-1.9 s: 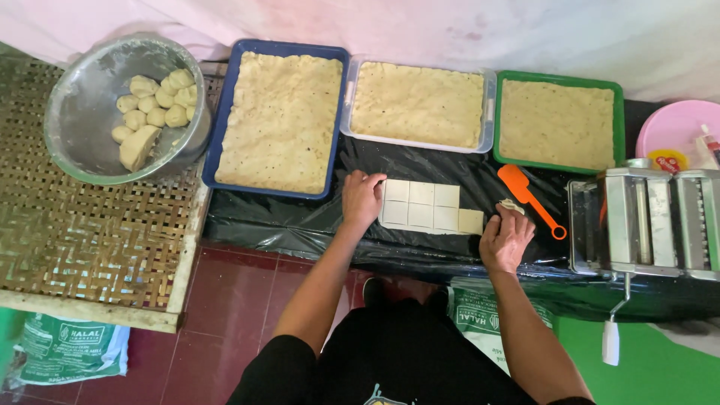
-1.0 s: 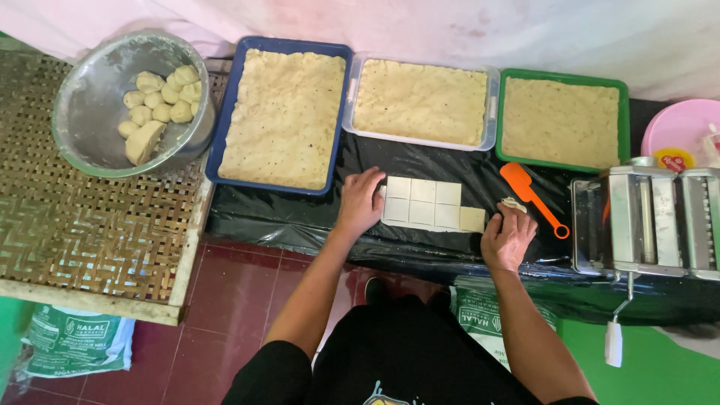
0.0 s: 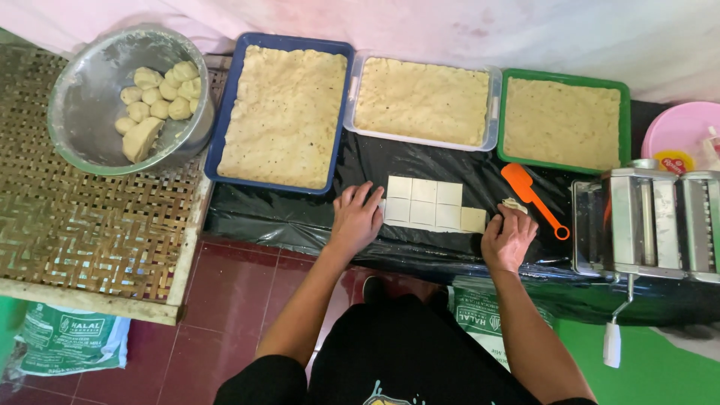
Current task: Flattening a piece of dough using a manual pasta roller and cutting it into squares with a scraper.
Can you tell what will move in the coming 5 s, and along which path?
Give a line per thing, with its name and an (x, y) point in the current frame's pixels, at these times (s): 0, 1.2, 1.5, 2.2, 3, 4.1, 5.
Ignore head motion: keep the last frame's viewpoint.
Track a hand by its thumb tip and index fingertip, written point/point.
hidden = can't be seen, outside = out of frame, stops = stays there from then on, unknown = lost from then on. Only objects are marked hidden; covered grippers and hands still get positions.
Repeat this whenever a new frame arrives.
short thin dough trimming: (382, 207) (381, 222) (400, 224) (451, 230) hidden hidden hidden
long thin dough trimming: (424, 227) (424, 227) (424, 227) (424, 227) (424, 227) (393, 220) (405, 222)
left hand: (379, 213)/(382, 191) (387, 230)/(384, 231) (389, 236)/(390, 231) (451, 234)/(457, 219) (370, 201)/(375, 194) (366, 205)/(374, 198) (365, 205)/(374, 197)
right hand: (498, 217)/(498, 206) (498, 219)/(499, 209) (498, 219)/(499, 210) (447, 235)/(451, 220) (504, 207)/(514, 189) (391, 232)/(380, 225) (410, 230)/(395, 222)

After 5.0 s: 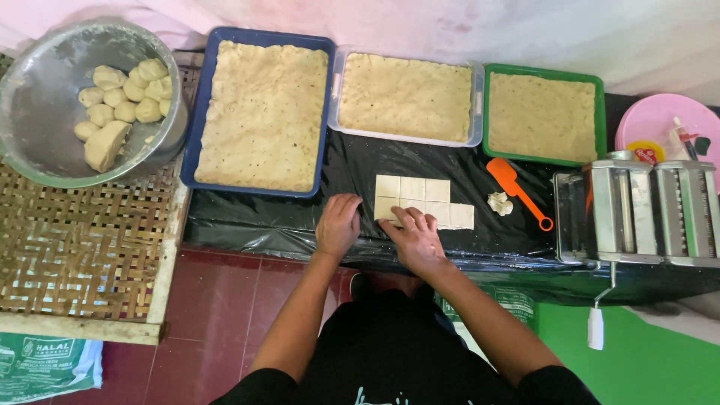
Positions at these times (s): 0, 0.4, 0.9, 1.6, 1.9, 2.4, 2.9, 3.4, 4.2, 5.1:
long thin dough trimming: (396, 225) (406, 225) (419, 228) (440, 229) (437, 228) (455, 232) (468, 233) (478, 239) (483, 234) (503, 203)
right hand: (399, 231)/(383, 224) (404, 235)/(391, 226) (416, 241)/(402, 227) (451, 246)/(440, 236) (437, 243)/(426, 234) (458, 248)/(445, 230) (476, 253)/(467, 237) (476, 249)/(466, 236) (480, 244)/(479, 237) (501, 215)/(503, 203)

